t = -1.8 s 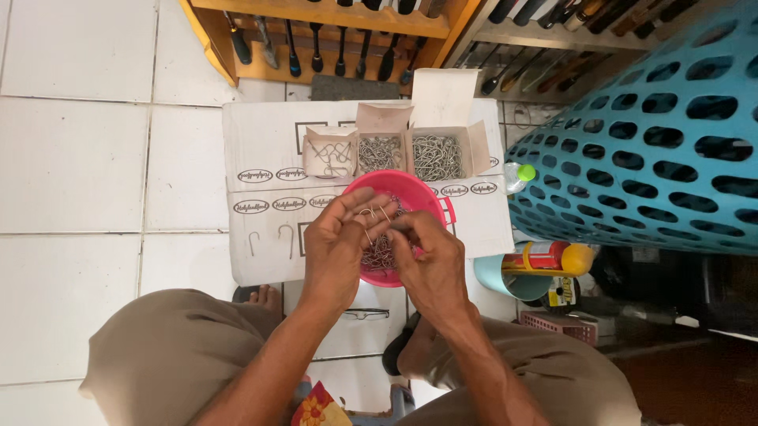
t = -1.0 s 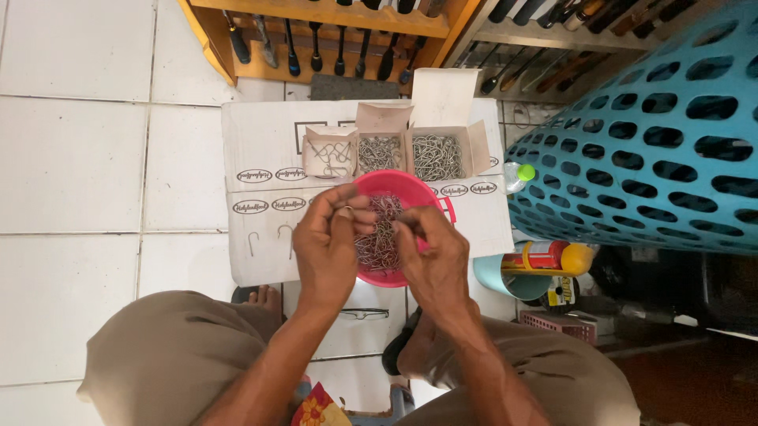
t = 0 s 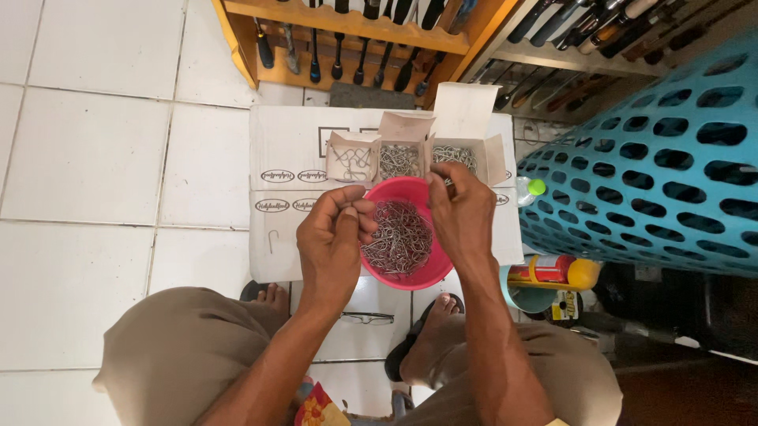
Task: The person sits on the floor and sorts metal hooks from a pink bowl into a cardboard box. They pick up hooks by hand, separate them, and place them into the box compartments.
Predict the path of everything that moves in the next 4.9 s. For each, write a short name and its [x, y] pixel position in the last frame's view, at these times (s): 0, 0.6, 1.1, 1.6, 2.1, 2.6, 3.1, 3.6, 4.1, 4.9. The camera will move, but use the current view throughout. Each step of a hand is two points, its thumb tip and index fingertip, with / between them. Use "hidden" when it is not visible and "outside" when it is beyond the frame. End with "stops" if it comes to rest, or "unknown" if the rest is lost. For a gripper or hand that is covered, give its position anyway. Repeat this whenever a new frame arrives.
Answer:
metal hook: [347, 206] [359, 207] [364, 211] hidden hidden hidden [371, 214] [357, 210] [363, 209] hidden
metal hook: hidden hidden hidden [404, 227] [400, 218] [408, 218] [378, 219] [370, 216] [377, 215] [331, 174]
left hand: [348, 213]/[364, 195] [355, 213]/[370, 196] [362, 214]/[377, 201] [378, 221]/[390, 208] [386, 225]/[398, 219] [390, 229]/[399, 220] [368, 220]/[379, 195] [349, 216]/[370, 195] [357, 214]/[376, 204] [330, 180]/[337, 175]
right hand: [434, 176]/[429, 168] [406, 254]/[396, 247] [399, 243]/[398, 246] [408, 235]/[399, 228] [404, 225]/[397, 220] [415, 219]/[410, 216] [389, 232]/[381, 225] [391, 223]/[380, 216] [390, 222]/[384, 208] [402, 215]/[399, 202]

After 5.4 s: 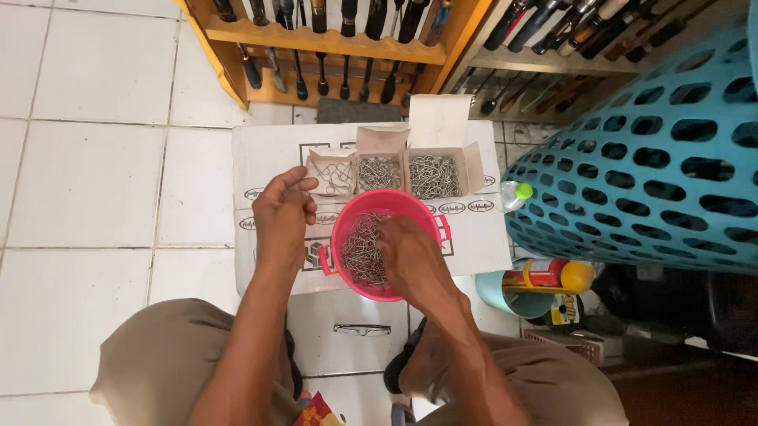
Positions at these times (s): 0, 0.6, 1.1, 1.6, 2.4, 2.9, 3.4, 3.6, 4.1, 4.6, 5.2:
metal hook: hidden [331, 215] [335, 215] [340, 222] [369, 244] [360, 255] [365, 256] [354, 251] [323, 236] [321, 242] hidden
metal hook: hidden hidden hidden hidden [375, 233] [369, 255] [374, 252] [410, 204] [413, 166] hidden hidden
left hand: [303, 196]/[306, 173] [331, 210]/[341, 196] [334, 215]/[349, 205] [338, 220]/[355, 214] [358, 227]/[376, 230] [353, 208]/[381, 242] [366, 223]/[382, 242] [338, 212]/[356, 224] [325, 213]/[345, 220] [326, 211]/[344, 217] [336, 220]/[352, 228]
right hand: [382, 241]/[377, 229] [379, 256]/[374, 244] [380, 254]/[374, 250] [382, 246]/[372, 246] [389, 233]/[372, 225] [377, 245]/[359, 240] [377, 246]/[364, 234] [415, 204]/[411, 189] [415, 170]/[410, 157] [366, 241]/[353, 237] [374, 240]/[369, 238]

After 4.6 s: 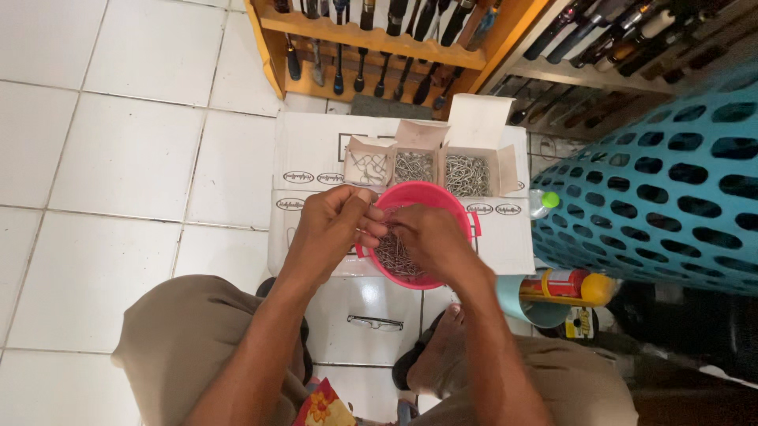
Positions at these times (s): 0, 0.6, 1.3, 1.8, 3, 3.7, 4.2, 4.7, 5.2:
metal hook: [359, 225] hidden hidden hidden [396, 246] [386, 215] hidden hidden hidden
metal hook: hidden hidden [410, 232] [409, 223] [402, 240] [404, 212] [346, 180] hidden hidden
left hand: [367, 194]/[381, 204] [374, 206]/[387, 215] [399, 226]/[402, 227] [393, 220]/[402, 225] [399, 199]/[419, 246] [395, 220]/[402, 219] [351, 182]/[355, 184] [348, 177]/[358, 175] [358, 184]/[368, 182]
right hand: [396, 231]/[383, 226] [401, 233]/[396, 230] [421, 238]/[411, 240] [426, 231]/[413, 222] [415, 237]/[399, 230] [421, 210]/[412, 200] [429, 206]/[421, 196] [415, 221]/[403, 216] [394, 243]/[388, 232]

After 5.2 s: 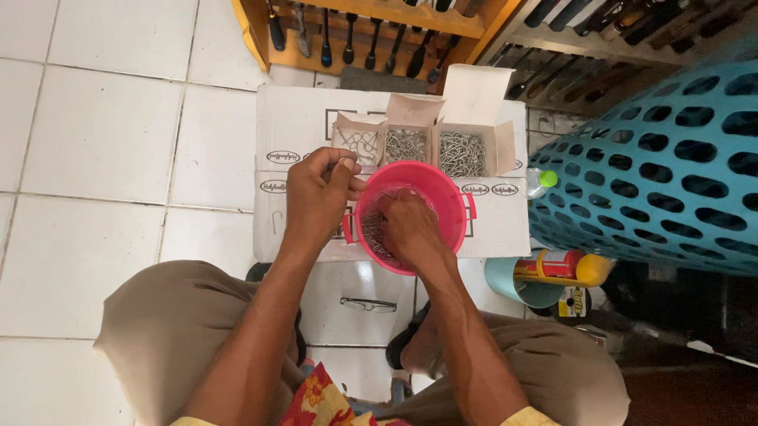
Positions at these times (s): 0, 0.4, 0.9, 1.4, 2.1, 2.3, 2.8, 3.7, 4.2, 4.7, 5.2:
metal hook: hidden hidden hidden [387, 208] [378, 191] [375, 189] hidden hidden hidden hidden hidden
metal hook: hidden hidden [404, 209] [395, 204] [399, 200] [394, 195] [328, 160] hidden hidden hidden hidden
left hand: [346, 164]/[357, 162] [352, 164]/[364, 164] [376, 168]/[392, 179] [391, 177]/[410, 196] [396, 202]/[400, 199] [388, 195]/[396, 193] [331, 160]/[338, 157] [333, 148]/[345, 147] [340, 154]/[353, 154] [347, 157]/[361, 157] [381, 171]/[393, 171]
right hand: [386, 225]/[380, 213] [408, 220]/[395, 220] [411, 210]/[401, 200] [403, 204]/[397, 200] [407, 202]/[402, 203] [403, 200]/[395, 196] [414, 193]/[405, 190] [396, 222]/[385, 218] [383, 231]/[387, 222] [392, 231]/[392, 229] [426, 210]/[416, 217]

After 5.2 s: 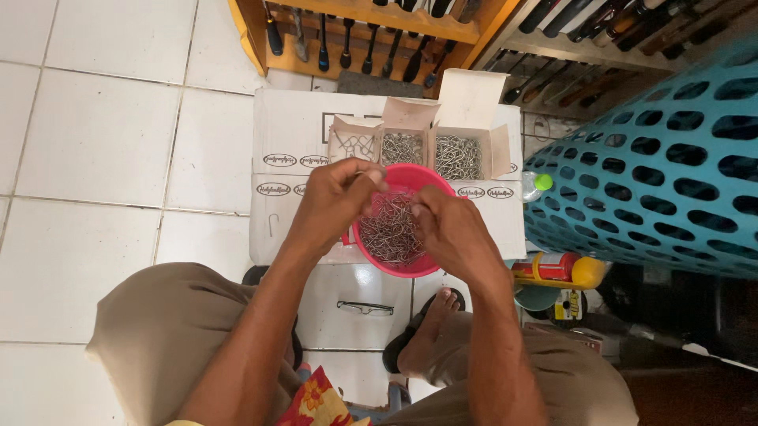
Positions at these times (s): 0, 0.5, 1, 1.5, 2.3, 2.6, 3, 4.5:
metal hook: [411, 206] [408, 204] [405, 204] [407, 202] [396, 214] [394, 216] [405, 194] hidden
left hand: [378, 173]/[390, 173] [395, 208]/[407, 201] [393, 206]/[402, 204] [398, 200]/[404, 203] [391, 163]/[414, 205] [396, 168]/[415, 213] [403, 187]/[408, 209] [339, 158]/[351, 161]
right hand: [423, 212]/[413, 219] [421, 207]/[407, 213] [429, 217]/[415, 201] [417, 206]/[403, 202] [403, 212]/[396, 199] [400, 214]/[390, 200] [414, 196]/[408, 180] [386, 238]/[391, 225]

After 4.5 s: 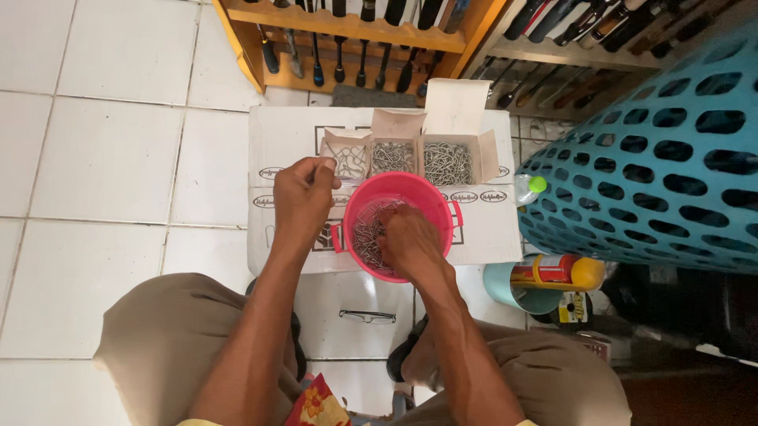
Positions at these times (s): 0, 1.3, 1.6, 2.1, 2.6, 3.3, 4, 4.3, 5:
metal hook: hidden [361, 230] [372, 240] [366, 248] [362, 255] [352, 258] [341, 259] stops
metal hook: hidden [392, 230] [380, 238] [376, 245] [371, 253] [361, 257] [418, 137] hidden hidden
left hand: [328, 169]/[340, 171] [344, 197]/[376, 207] [352, 198]/[390, 213] [342, 206]/[383, 226] [338, 212]/[379, 233] [332, 216]/[370, 237] [340, 241]/[359, 245] [340, 239]/[359, 243] [339, 233]/[358, 235]
right hand: [381, 245]/[385, 233] [399, 226]/[392, 215] [387, 235]/[375, 229] [385, 238]/[372, 235] [381, 245]/[365, 241] [371, 251]/[357, 245] [425, 137]/[422, 129] [426, 147]/[416, 135] [400, 231]/[402, 234]

